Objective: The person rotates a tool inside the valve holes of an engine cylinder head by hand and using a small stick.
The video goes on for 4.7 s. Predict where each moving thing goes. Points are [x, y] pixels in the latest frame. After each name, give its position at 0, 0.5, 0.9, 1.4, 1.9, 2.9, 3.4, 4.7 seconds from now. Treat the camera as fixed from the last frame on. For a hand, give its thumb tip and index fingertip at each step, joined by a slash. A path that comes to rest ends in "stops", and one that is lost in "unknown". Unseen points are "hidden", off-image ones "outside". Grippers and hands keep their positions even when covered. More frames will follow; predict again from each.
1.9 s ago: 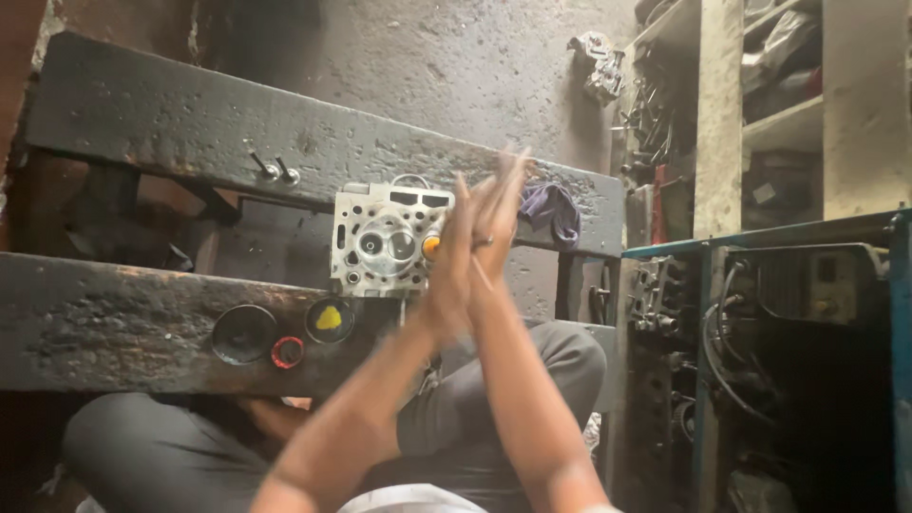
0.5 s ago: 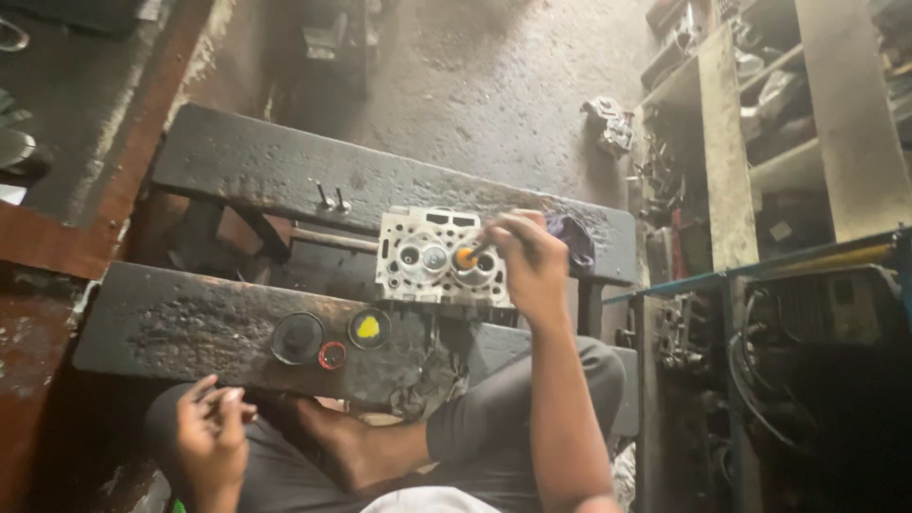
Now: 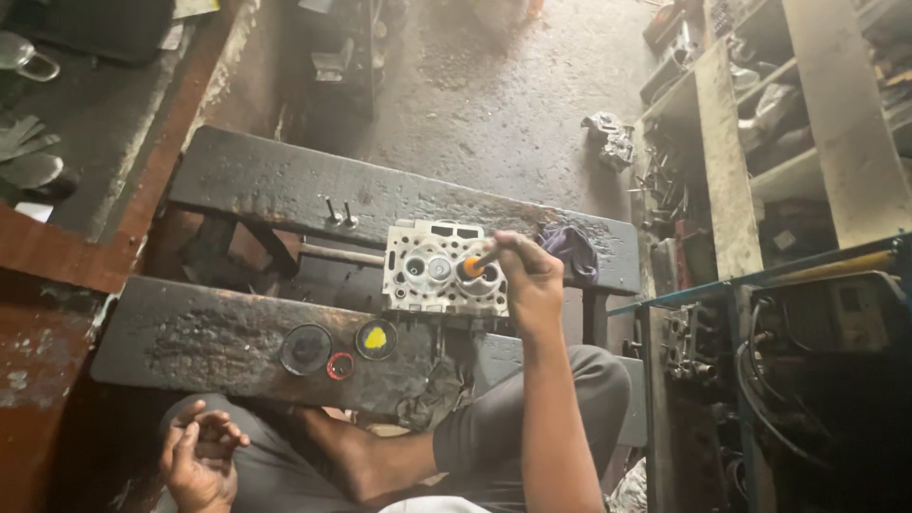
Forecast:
valve lapping stick with orange suction cup: [484, 261] [479, 261] [474, 265] [473, 252] [473, 250] hidden hidden [475, 242]
left hand: [191, 422]/[202, 407] [193, 427]/[203, 414] [193, 424]/[202, 409] [196, 414]/[204, 400] [206, 418]/[213, 401] [471, 225]/[472, 181] [495, 211]/[479, 163] [490, 354]/[459, 300]
right hand: [489, 245]/[487, 237] [470, 266]/[492, 252] [487, 254]/[483, 242] [478, 253]/[487, 246] [483, 255]/[480, 251] [521, 216]/[487, 208] [516, 233]/[509, 205] [535, 173]/[503, 171]

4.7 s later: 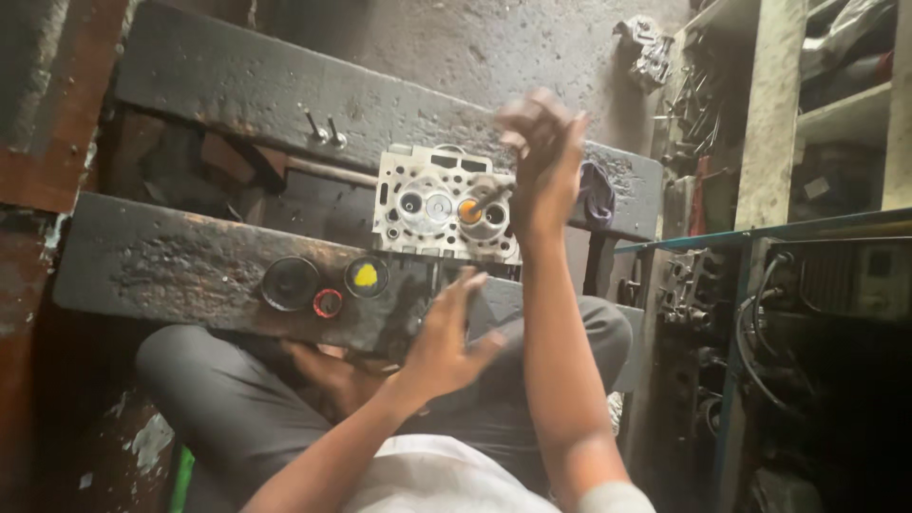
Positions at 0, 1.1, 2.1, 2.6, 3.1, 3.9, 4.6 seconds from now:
valve lapping stick with orange suction cup: [484, 201] [482, 225] [487, 217] [492, 217] [484, 236] [485, 238] [486, 220]
left hand: [488, 328]/[460, 266] [409, 300]/[387, 246] [455, 261]/[452, 206] [450, 265]/[453, 208] [443, 361]/[439, 326] [439, 345]/[430, 333] [449, 345]/[429, 321]
right hand: [569, 122]/[529, 115] [534, 187]/[525, 220] [482, 211]/[496, 212] [501, 209]/[493, 195] [490, 223]/[483, 208] [503, 216]/[496, 207] [491, 219]/[511, 207]

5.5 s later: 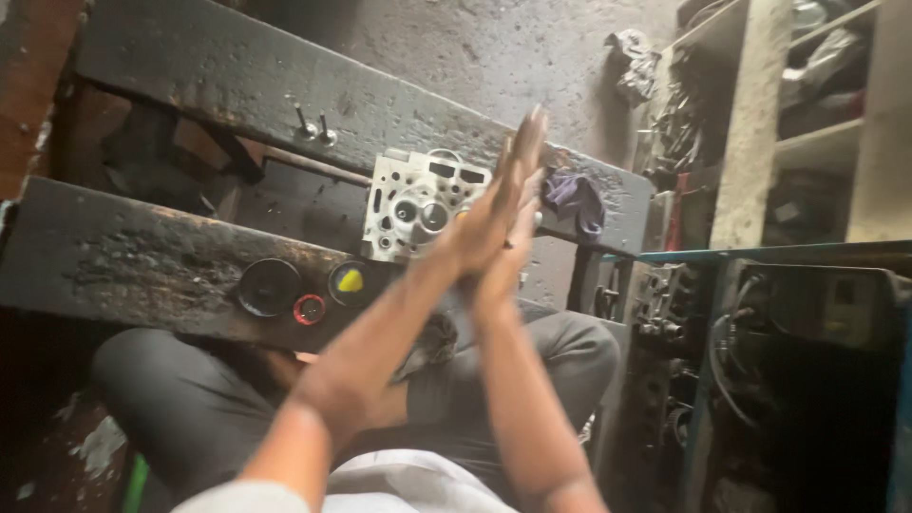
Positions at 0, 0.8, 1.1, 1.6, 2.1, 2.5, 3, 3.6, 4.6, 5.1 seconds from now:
valve lapping stick with orange suction cup: [465, 215] [465, 202] [480, 205] [478, 212] [469, 210] [461, 210] [475, 210] [509, 232] [481, 248] [492, 222]
left hand: [521, 196]/[521, 125] [539, 159]/[539, 91] [514, 331]/[485, 260] [338, 220]/[342, 190] [541, 222]/[530, 141] [521, 167]/[517, 92] [524, 240]/[500, 171] [247, 335]/[231, 312] [233, 355]/[209, 329] [389, 269]/[373, 224]
right hand: [545, 180]/[546, 143] [546, 190]/[553, 160] [612, 135]/[594, 102] [546, 198]/[538, 231] [546, 162]/[552, 130] [534, 180]/[539, 145] [552, 163]/[561, 133] [522, 211]/[519, 198] [497, 225]/[503, 220] [536, 219]/[535, 213]

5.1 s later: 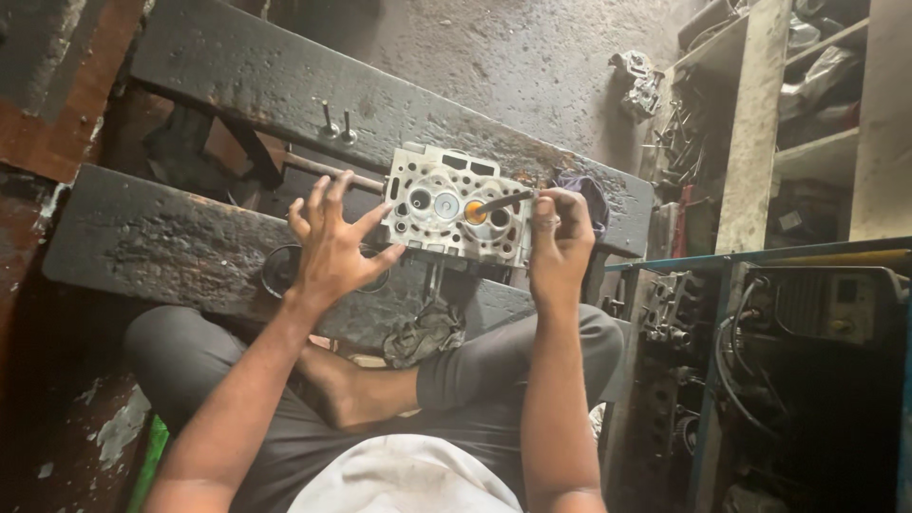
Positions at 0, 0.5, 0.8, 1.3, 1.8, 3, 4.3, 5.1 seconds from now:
valve lapping stick with orange suction cup: [500, 202] [495, 211] [497, 204] [502, 214] [504, 219] [506, 218] [500, 223] hidden
left hand: [403, 251]/[390, 209] [364, 325]/[364, 274] [380, 350]/[364, 281] [374, 349]/[364, 284] [410, 322]/[414, 263] [461, 248]/[461, 199] [443, 347]/[434, 316] [542, 110]/[556, 80]
right hand: [540, 198]/[540, 194] [505, 197]/[519, 195] [521, 204]/[522, 191] [507, 210]/[518, 183] [521, 207]/[518, 201] [517, 203]/[516, 194] [558, 148]/[541, 196] [556, 156]/[559, 125]

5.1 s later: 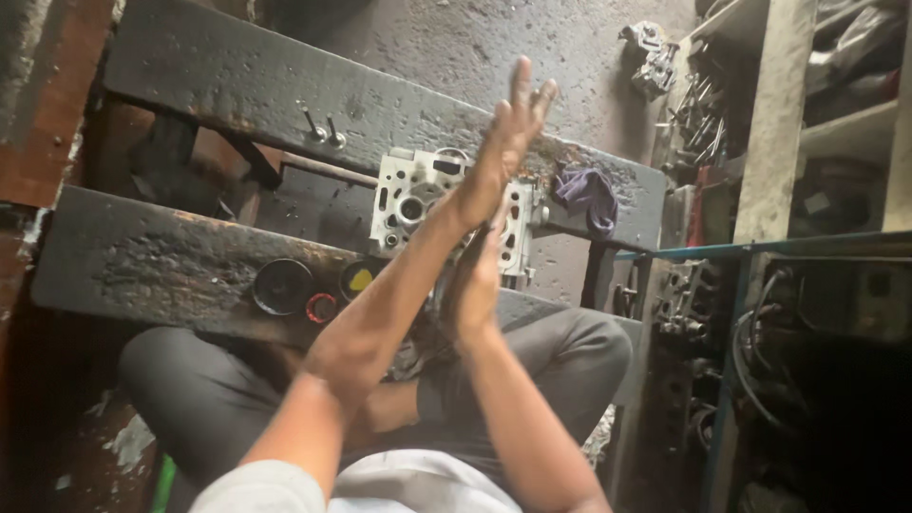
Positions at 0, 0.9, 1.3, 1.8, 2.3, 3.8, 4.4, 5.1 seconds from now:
valve lapping stick with orange suction cup: hidden [468, 207] [466, 203] [475, 208] [512, 216] [495, 230] [504, 214] [486, 220]
left hand: [520, 152]/[540, 111] [534, 190]/[523, 113] [524, 163]/[529, 98] [383, 249]/[371, 220] [515, 152]/[533, 94] [524, 244]/[525, 168] [555, 254]/[534, 171] [422, 274]/[405, 229]
right hand: [541, 193]/[546, 153] [556, 171]/[566, 139] [532, 190]/[540, 157] [537, 194]/[511, 218] [525, 198]/[509, 169] [553, 181]/[555, 154] [552, 170]/[552, 142] [541, 177]/[506, 186]

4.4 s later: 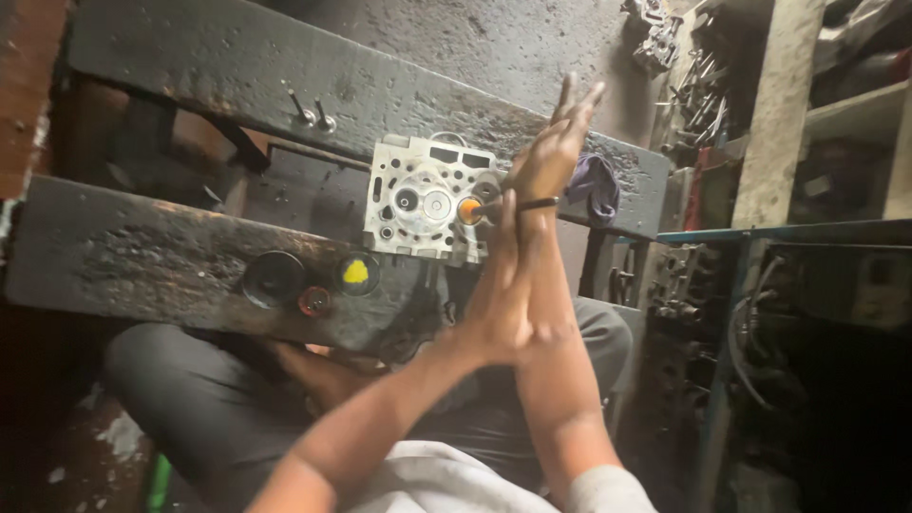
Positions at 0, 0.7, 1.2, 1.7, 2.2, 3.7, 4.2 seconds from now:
valve lapping stick with orange suction cup: [502, 208] [482, 215] [477, 222] [502, 227] [491, 222] [474, 234] [482, 227]
left hand: [558, 259]/[536, 168] [415, 273]/[396, 224] [424, 220]/[413, 174] [557, 286]/[528, 186] [510, 329]/[487, 248] [100, 376]/[96, 359] [108, 376]/[107, 360]
right hand: [552, 158]/[552, 126] [542, 169]/[504, 178] [560, 150]/[517, 193] [564, 145]/[599, 116] [590, 140]/[600, 109] [524, 229]/[518, 215] [502, 218]/[509, 209]

